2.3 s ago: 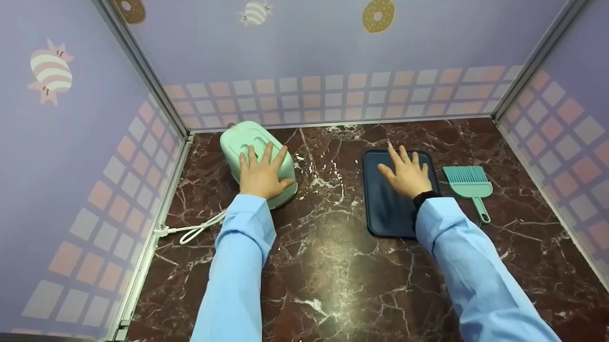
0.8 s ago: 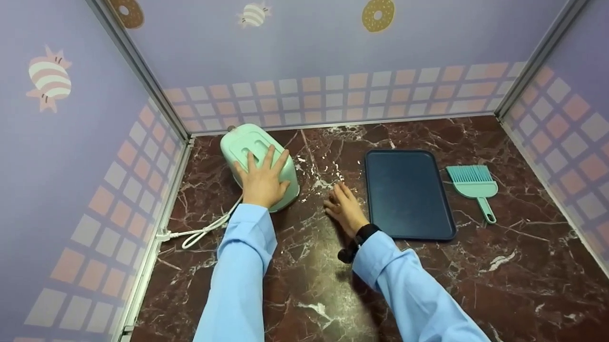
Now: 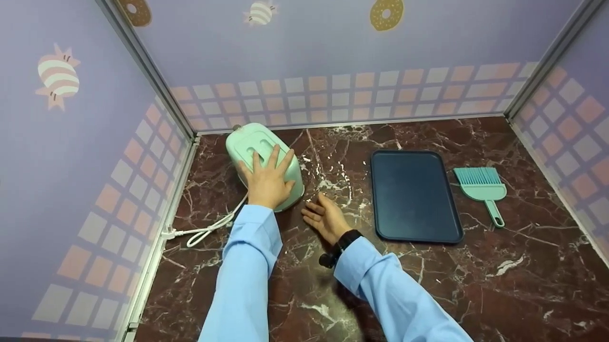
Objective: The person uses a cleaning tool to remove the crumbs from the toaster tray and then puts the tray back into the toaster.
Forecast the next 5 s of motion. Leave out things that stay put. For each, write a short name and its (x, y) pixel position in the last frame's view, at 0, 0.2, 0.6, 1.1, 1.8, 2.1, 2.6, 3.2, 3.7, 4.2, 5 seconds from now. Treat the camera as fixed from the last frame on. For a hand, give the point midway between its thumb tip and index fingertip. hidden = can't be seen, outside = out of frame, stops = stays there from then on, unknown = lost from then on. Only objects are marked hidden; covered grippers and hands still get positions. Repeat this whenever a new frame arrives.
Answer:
right hand: (318, 190) (310, 192) (303, 193) (303, 195) (294, 195) (295, 194) (295, 193) (295, 195) (300, 196) (308, 198) (313, 200)

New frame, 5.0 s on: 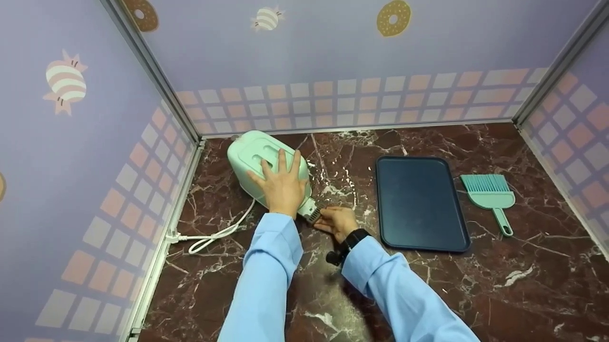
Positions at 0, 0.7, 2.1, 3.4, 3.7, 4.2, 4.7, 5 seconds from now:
metal toaster crumb tray: (308, 210) (311, 211) (315, 212) (318, 213) (319, 213) (321, 213) (323, 214) (327, 216)
right hand: (318, 206) (322, 210) (331, 213) (338, 215) (339, 215) (344, 217) (348, 219) (353, 221)

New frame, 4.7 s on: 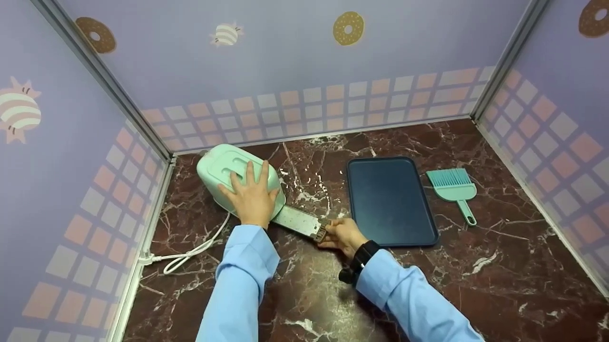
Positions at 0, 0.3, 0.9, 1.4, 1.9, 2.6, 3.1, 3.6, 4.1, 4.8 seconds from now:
metal toaster crumb tray: (297, 221) (301, 223) (307, 221) (322, 214) (329, 203) (327, 199) (325, 198) (324, 196) (328, 192) (330, 193)
left hand: (270, 171) (269, 170) (268, 169) (277, 176) (315, 211) (339, 221) (338, 220) (334, 220) (330, 218) (316, 210)
right hand: (322, 223) (327, 225) (334, 224) (345, 219) (353, 210) (348, 208) (346, 209) (344, 208) (344, 207) (332, 217)

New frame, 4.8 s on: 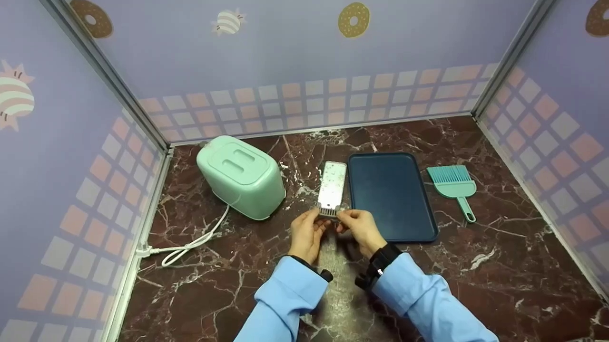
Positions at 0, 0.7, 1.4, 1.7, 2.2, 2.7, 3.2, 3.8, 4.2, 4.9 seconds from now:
metal toaster crumb tray: (332, 188) (336, 192) (339, 195) (339, 197) (328, 196) (323, 198) (323, 199) (324, 200) stops
dark blue plastic tray: (392, 197) (392, 197) (392, 197) (392, 197) (392, 197) (392, 197) (392, 197) (392, 197) (392, 197) (371, 203)
left hand: (317, 205) (312, 203) (309, 202) (307, 201) (296, 199) stops
right hand: (333, 212) (325, 219) (319, 222) (319, 223) (353, 208) (406, 186) (432, 191) (428, 201) (427, 203) (407, 209)

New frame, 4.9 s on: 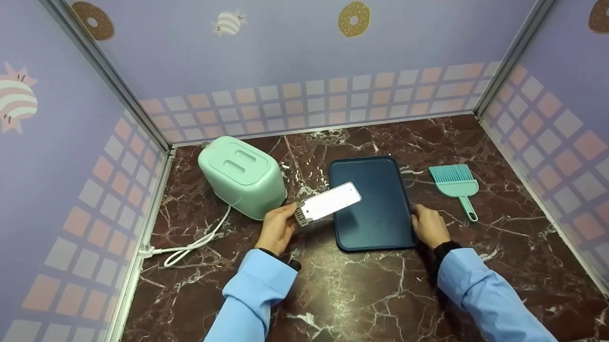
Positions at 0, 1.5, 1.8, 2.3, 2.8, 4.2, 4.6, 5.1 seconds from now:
dark blue plastic tray: (372, 203) (344, 215) stops
right hand: (409, 209) (382, 214) (406, 197) (447, 186) (467, 196) (458, 207) (458, 188) (470, 174)

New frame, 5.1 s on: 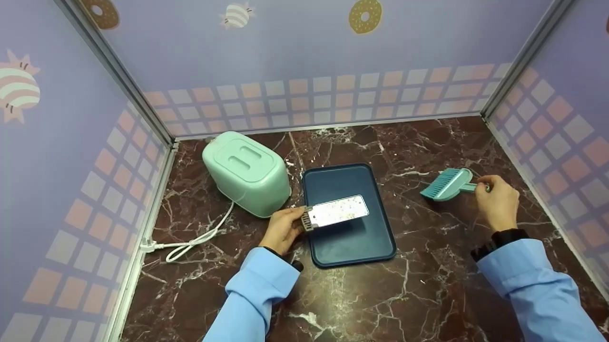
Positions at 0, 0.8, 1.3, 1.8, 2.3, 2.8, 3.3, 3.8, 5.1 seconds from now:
small teal hand brush: (453, 184) (446, 200) (443, 200) (445, 202) (439, 187) (394, 173) (349, 180) (338, 189) (370, 184)
right hand: (478, 178) (454, 170) (446, 180) (447, 181) (443, 167) (406, 151) (360, 158) (348, 166) (380, 163)

